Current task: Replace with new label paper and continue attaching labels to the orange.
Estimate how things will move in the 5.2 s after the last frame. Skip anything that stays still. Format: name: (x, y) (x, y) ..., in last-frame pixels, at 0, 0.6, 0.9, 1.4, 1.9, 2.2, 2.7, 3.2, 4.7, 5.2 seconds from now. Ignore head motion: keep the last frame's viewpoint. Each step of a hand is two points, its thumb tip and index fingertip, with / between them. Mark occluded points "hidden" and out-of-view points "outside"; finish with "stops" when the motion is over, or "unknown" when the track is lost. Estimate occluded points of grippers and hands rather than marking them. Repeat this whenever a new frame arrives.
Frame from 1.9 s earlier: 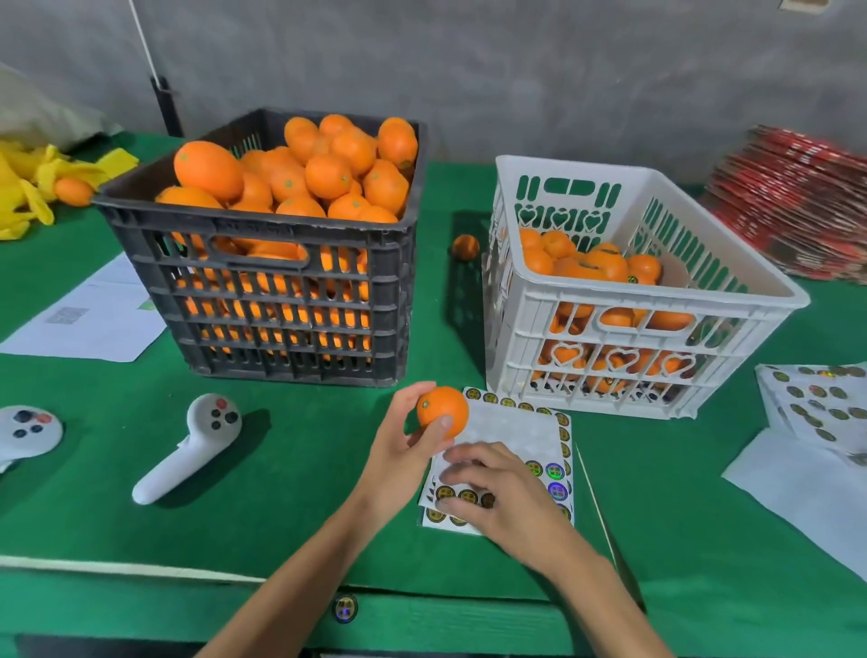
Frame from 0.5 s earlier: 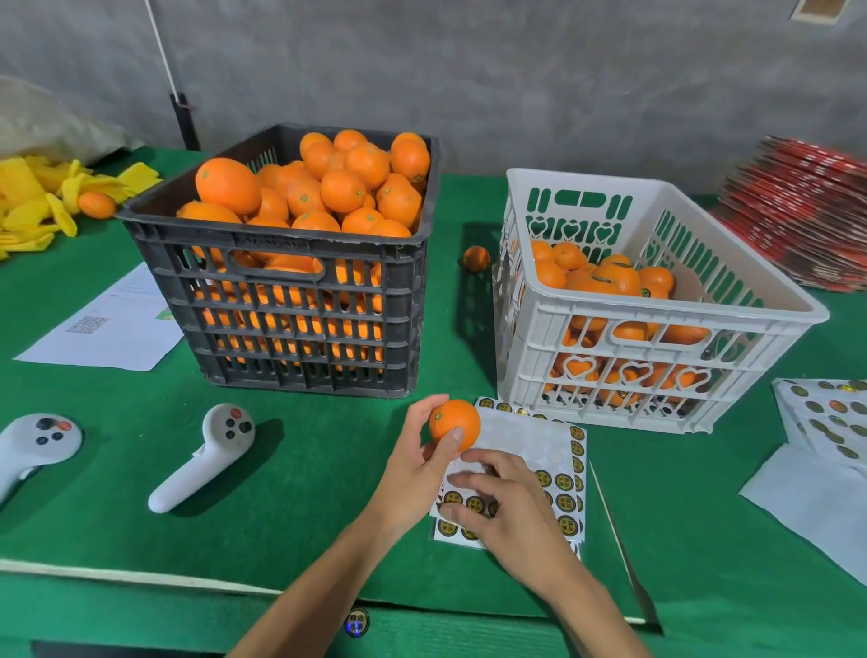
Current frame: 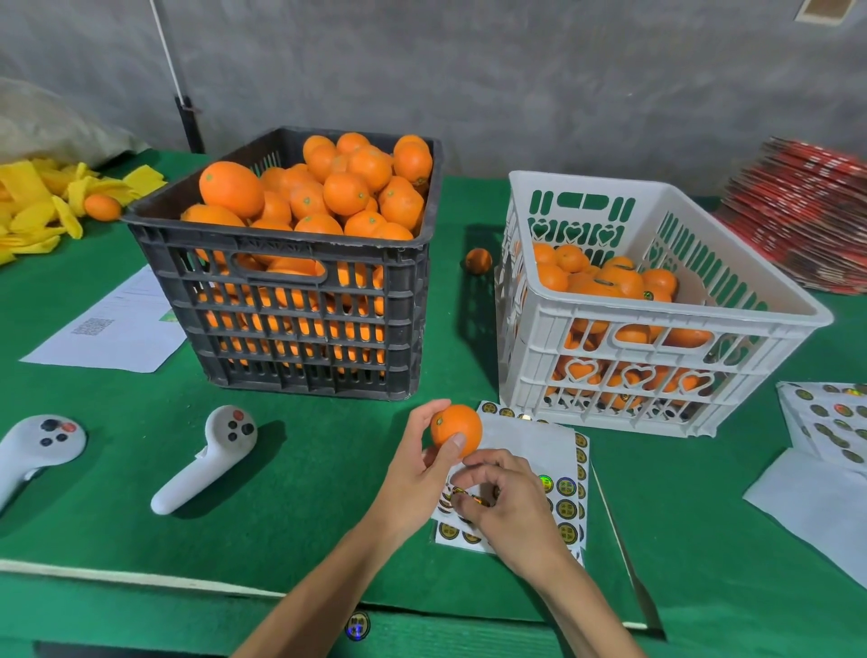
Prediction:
orange: (457, 430) (451, 425) (464, 400) (530, 276) (611, 213) (584, 226) hidden hidden hidden hidden
orange: hidden hidden hidden hidden hidden hidden (468, 240) (466, 435) stops
left hand: (463, 435)/(452, 402) (457, 424)/(447, 399) (465, 398)/(459, 377) (533, 267)/(525, 239) (437, 175)/(436, 149) (365, 199)/(359, 164) (498, 240)/(483, 180) (492, 447)/(480, 410) (477, 447)/(467, 414) (482, 451)/(469, 417)
right hand: (449, 497)/(452, 488) (475, 451)/(469, 448) (481, 403)/(480, 397) (543, 283)/(532, 253) (601, 222)/(629, 196) (604, 231)/(609, 201) (536, 245)/(532, 219) (485, 488)/(487, 454) (476, 508)/(489, 503) (477, 499)/(479, 494)

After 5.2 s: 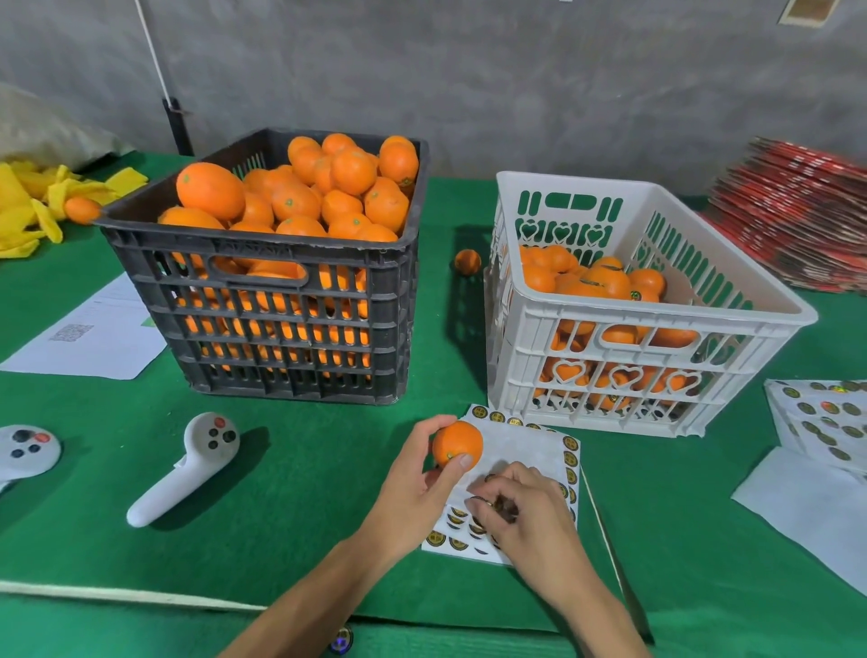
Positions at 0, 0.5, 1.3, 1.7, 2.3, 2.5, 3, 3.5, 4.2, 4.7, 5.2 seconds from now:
orange: (458, 445) (453, 442) (537, 263) (596, 242) (567, 263) stops
orange: hidden hidden hidden hidden hidden hidden (446, 321) (460, 427) (424, 402) stops
white sheet of round stickers: (503, 476) (482, 434) (482, 434) (482, 434) (482, 434) (482, 434) (482, 434) (501, 481) (471, 436) (470, 430) (474, 428)
left hand: (469, 455)/(456, 421) (464, 445)/(450, 413) (559, 235)/(550, 210) (512, 197)/(498, 151) (337, 246)/(301, 225) (333, 238)/(296, 224) (478, 333)/(454, 283) (480, 432)/(456, 398) (431, 402)/(414, 381) stops
right hand: (464, 504)/(467, 499) (479, 497)/(472, 496) (573, 240)/(622, 189) (595, 229)/(607, 202) (399, 229)/(394, 208) (409, 236)/(402, 218) (480, 342)/(479, 327) (499, 501)/(496, 463) (445, 432)/(451, 416) (443, 432)/(450, 416) (450, 421)/(446, 416)

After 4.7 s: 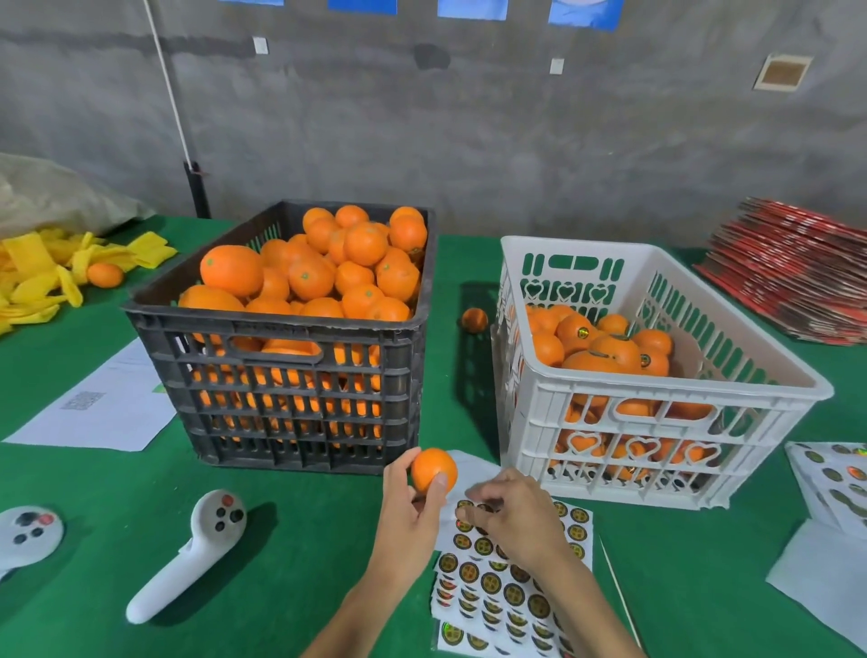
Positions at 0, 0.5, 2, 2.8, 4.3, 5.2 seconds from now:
orange: (433, 472) (437, 472) (438, 455) (525, 320) (570, 326) (570, 326)
white sheet of round stickers: (485, 510) (490, 510) (500, 540) (500, 540) (496, 542) (486, 543)
left hand: (443, 477)/(422, 449) (447, 478)/(427, 448) (443, 462)/(426, 432) (414, 271)/(421, 241) (469, 484)/(449, 450) (465, 465)/(449, 433)
right hand: (456, 507)/(462, 489) (463, 496)/(459, 489) (467, 459)/(457, 458) (513, 340)/(543, 303) (490, 542)/(490, 512) (491, 466)/(480, 462)

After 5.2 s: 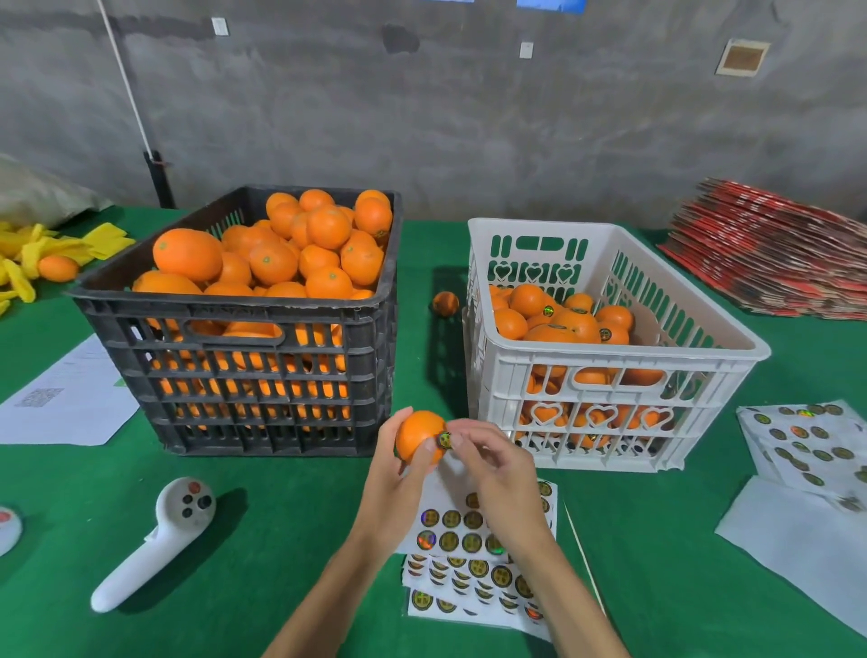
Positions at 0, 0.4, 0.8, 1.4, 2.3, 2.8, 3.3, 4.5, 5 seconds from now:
orange: (421, 438) (426, 378) (463, 302) (527, 297) (533, 302) (533, 302) (533, 302) (533, 302) hidden
orange: hidden hidden hidden hidden (409, 319) (421, 456) (417, 438) (439, 331) (537, 294)
white sheet of round stickers: (457, 507) (457, 507) (457, 507) (457, 507) (457, 507) (457, 507) (448, 489) (429, 498) (429, 498)
left hand: (431, 439)/(416, 410) (431, 377)/(417, 349) (463, 286)/(449, 262) (352, 303)/(341, 269) (412, 334)/(391, 292) (437, 460)/(419, 429) (426, 434)/(412, 419) (430, 322)/(434, 295) (332, 294)/(304, 282)
right hand: (455, 437)/(445, 434) (446, 373)/(455, 345) (490, 289)/(486, 277) (535, 290)/(531, 261) (450, 336)/(443, 319) (446, 474)/(438, 453) (425, 506)/(427, 484) (456, 336)/(461, 299) (523, 310)/(524, 279)

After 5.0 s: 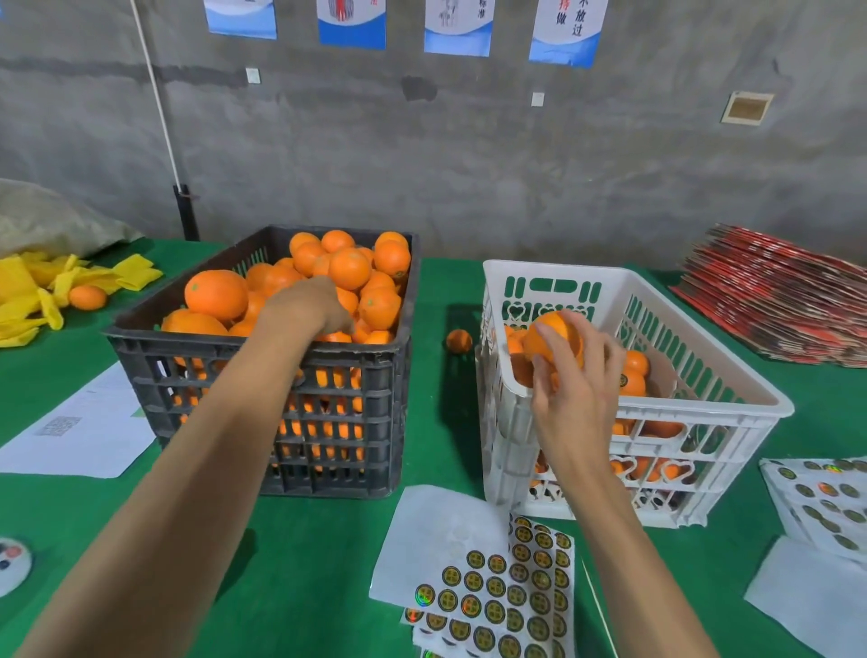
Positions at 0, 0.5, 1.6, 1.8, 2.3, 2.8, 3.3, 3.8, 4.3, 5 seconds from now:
orange: (553, 341) (537, 357) (544, 358) stops
orange: hidden hidden (439, 493) (435, 501) (439, 499) (434, 497) (433, 476) (448, 388) (556, 303) hidden
orange: hidden hidden (380, 308) (380, 308) (380, 308) (380, 308) (380, 308) (380, 308) (386, 292) (396, 266)
white sheet of round stickers: (444, 554) (444, 554) (444, 554) (464, 563) (473, 561) (473, 557) (452, 554) stops
left hand: (351, 336)/(325, 323) (348, 373)/(340, 368) (448, 493)/(430, 456) (438, 497)/(433, 472) (454, 517)/(434, 467) (449, 515)/(427, 465) (450, 491)/(425, 443) (460, 414)/(429, 354) (396, 261)/(405, 253) (414, 279)/(389, 226)
right hand: (541, 358)/(541, 328) (520, 363)/(515, 353) (475, 507)/(465, 479) (463, 562)/(462, 531) (472, 555)/(472, 545) (473, 554)/(468, 533) (469, 483)/(459, 487) (478, 391)/(509, 337) (540, 320)/(559, 296) (522, 364)/(510, 348)

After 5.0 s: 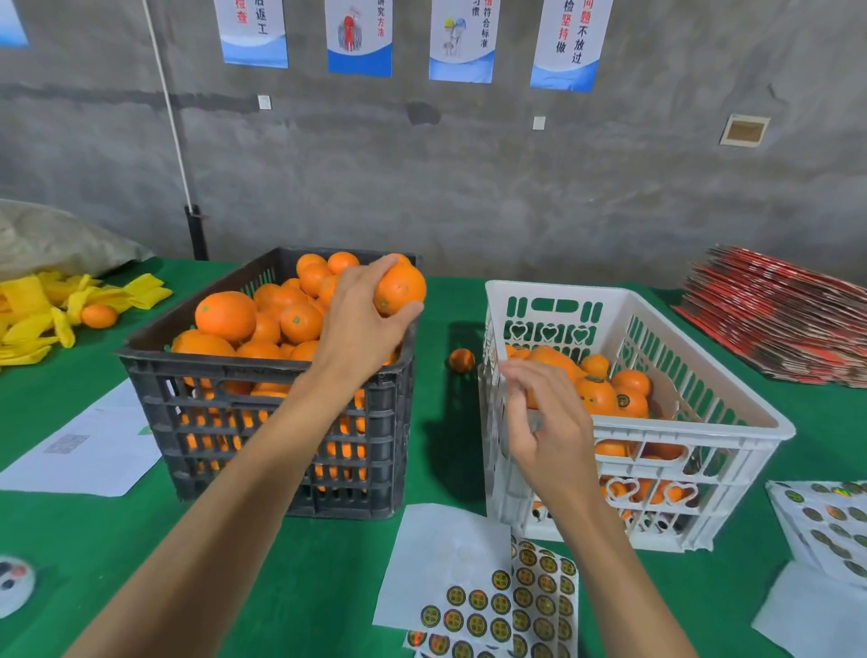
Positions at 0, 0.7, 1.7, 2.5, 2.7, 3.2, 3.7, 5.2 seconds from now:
orange: (400, 289) (432, 521) (417, 520) (438, 453) (448, 404) (556, 304) (610, 351) hidden
orange: (355, 290) (355, 290) (355, 290) (355, 290) (355, 290) (355, 290) (362, 283) (425, 510)
white sheet of round stickers: (447, 573) (462, 578) (459, 574) (449, 565) (449, 565) (449, 565) (449, 565) (466, 567)
left hand: (417, 301)/(393, 250) (446, 531)/(426, 494) (425, 524)/(404, 496) (456, 447)/(438, 420) (460, 406)/(441, 367) (436, 298)/(430, 265) (367, 299)/(377, 270) (439, 516)/(429, 480)
right hand: (522, 386)/(510, 369) (457, 585)/(461, 538) (445, 591)/(446, 573) (460, 441)/(454, 421) (474, 405)/(506, 350) (521, 328)/(510, 320) (462, 376)/(455, 368) (437, 604)/(436, 576)

